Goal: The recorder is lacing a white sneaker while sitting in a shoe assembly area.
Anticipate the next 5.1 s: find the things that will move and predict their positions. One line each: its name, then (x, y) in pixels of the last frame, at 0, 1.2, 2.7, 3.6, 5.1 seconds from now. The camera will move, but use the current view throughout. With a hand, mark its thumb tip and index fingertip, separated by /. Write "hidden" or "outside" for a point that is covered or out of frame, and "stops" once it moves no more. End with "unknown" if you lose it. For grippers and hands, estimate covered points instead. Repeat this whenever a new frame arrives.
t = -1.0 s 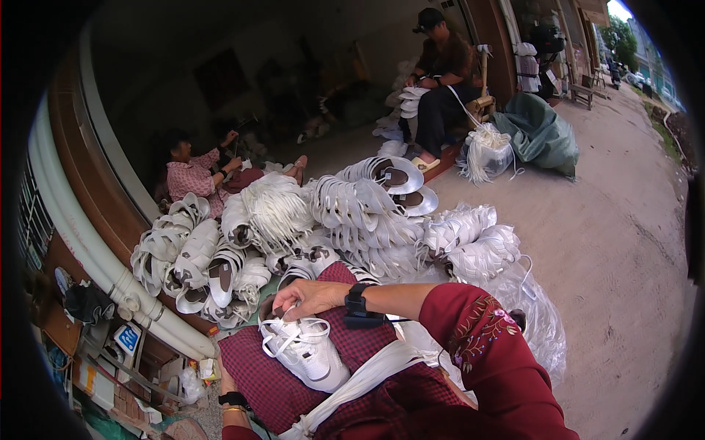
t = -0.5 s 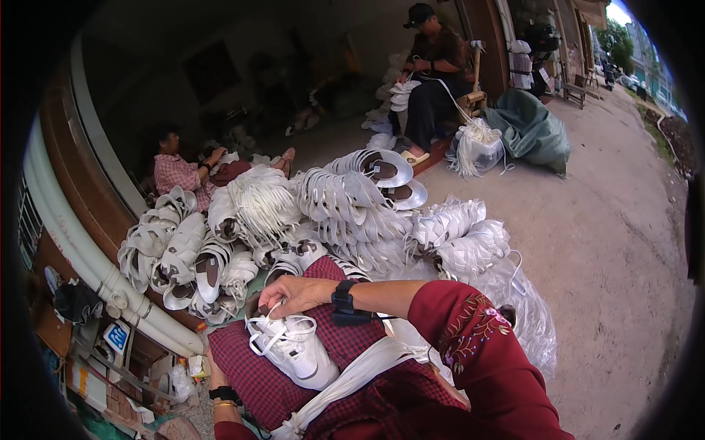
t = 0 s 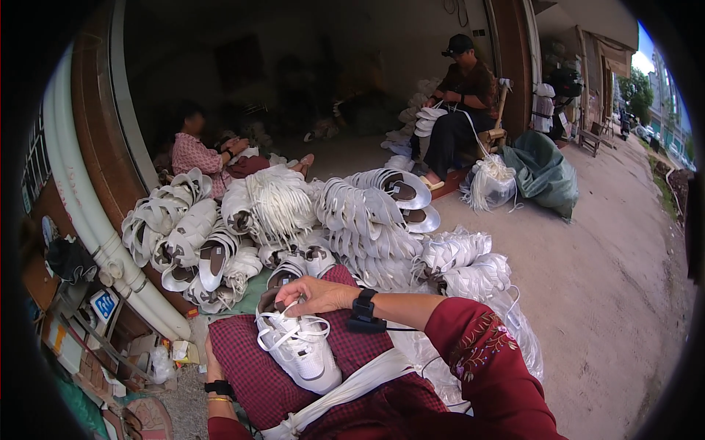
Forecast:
white laced sneaker upper: (301, 346) (302, 341) (306, 342) (301, 343) (316, 349)
right hand: (288, 316)/(279, 307) (285, 315)/(282, 306) (293, 312)/(290, 306) (296, 318)/(292, 309) (360, 227)/(348, 225)

